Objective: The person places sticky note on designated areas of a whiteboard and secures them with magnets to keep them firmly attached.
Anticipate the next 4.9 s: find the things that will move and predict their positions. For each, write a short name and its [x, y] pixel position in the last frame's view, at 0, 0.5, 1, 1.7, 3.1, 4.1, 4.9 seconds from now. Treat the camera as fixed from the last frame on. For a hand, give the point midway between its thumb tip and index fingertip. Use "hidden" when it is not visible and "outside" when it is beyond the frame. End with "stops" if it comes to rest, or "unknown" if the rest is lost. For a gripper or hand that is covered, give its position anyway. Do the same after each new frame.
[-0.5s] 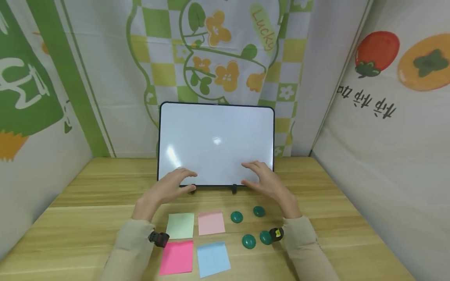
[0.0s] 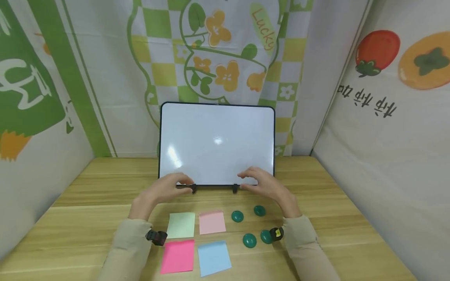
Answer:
left hand: [187, 186] [183, 193] [175, 204] [172, 213] [169, 210] [170, 209] [170, 205]
right hand: [234, 180] [231, 185] [230, 190] [229, 198] [230, 216] [230, 215] [228, 212]

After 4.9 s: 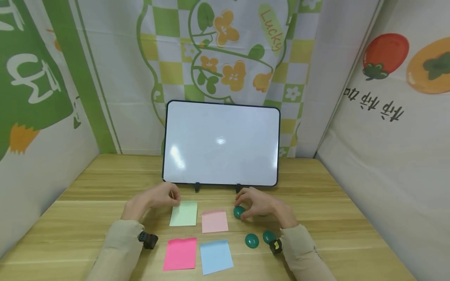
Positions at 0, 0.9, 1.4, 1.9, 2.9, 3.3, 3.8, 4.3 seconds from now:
light green sticky note: [184, 214] [188, 210] [191, 204] [191, 196] [192, 175] [191, 172] [188, 164] [188, 160]
round green magnet: [239, 212] [235, 206] [233, 202] [227, 199] [212, 178] [206, 171] [198, 164] [195, 156]
left hand: [174, 203] [178, 198] [180, 193] [182, 187] [183, 168] [182, 162] [181, 155] [181, 151]
right hand: [232, 211] [228, 205] [226, 202] [221, 198] [206, 179] [200, 172] [193, 165] [189, 157]

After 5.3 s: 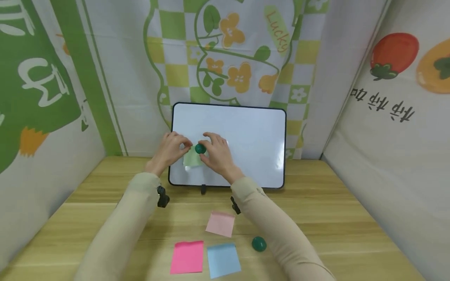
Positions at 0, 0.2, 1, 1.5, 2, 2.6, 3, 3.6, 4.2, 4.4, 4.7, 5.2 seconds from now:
left hand: [186, 147] [186, 147] [186, 147] [187, 147] [186, 147] [184, 149] [185, 153] [190, 156] [191, 161] [192, 166] [193, 173] [190, 183]
right hand: [194, 149] [194, 149] [193, 148] [192, 148] [192, 148] [196, 148] [200, 157] [203, 164] [210, 168] [213, 170] [218, 176] [222, 184]

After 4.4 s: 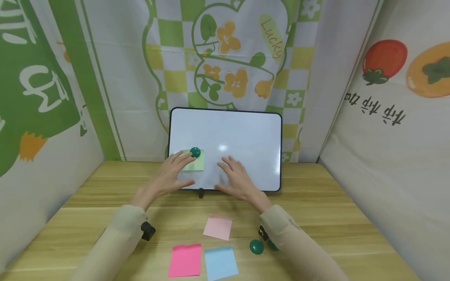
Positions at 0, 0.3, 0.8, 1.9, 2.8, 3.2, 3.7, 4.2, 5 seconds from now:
hot pink sticky note: [185, 260] [185, 260] [185, 260] [185, 260] [185, 260] [185, 260] [186, 259] [180, 259] [186, 242]
left hand: [190, 169] [190, 176] [188, 186] [190, 206] [187, 229] [184, 236] [180, 242] [173, 245] [180, 227]
right hand: [211, 174] [215, 179] [219, 187] [231, 204] [240, 219] [239, 223] [240, 224] [241, 226] [242, 232]

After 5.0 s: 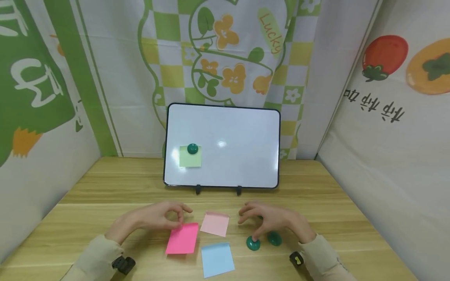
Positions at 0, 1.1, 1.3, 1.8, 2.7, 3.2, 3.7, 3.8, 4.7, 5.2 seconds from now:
hot pink sticky note: [183, 239] [183, 239] [184, 240] [183, 238] [190, 215] [200, 194] [209, 177] [210, 175] [216, 161] [215, 158]
round green magnet: [253, 243] [250, 237] [249, 237] [248, 235] [243, 207] [238, 190] [232, 179] [231, 178] [225, 158] [223, 151]
left hand: [176, 224] [178, 224] [178, 224] [177, 223] [184, 202] [190, 183] [198, 167] [200, 164] [208, 151] [207, 148]
right hand: [239, 229] [243, 236] [243, 236] [242, 233] [237, 207] [233, 190] [226, 179] [225, 177] [220, 158] [217, 151]

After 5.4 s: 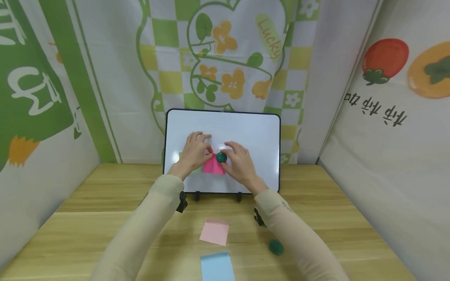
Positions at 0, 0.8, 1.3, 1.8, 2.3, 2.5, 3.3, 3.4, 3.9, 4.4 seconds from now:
left hand: [206, 154] [206, 151] [206, 151] [206, 149] [205, 151] [204, 152] [201, 164] [201, 164] [200, 170] [201, 178]
right hand: [216, 156] [212, 153] [212, 153] [214, 153] [216, 157] [216, 159] [220, 169] [222, 170] [230, 175] [235, 181]

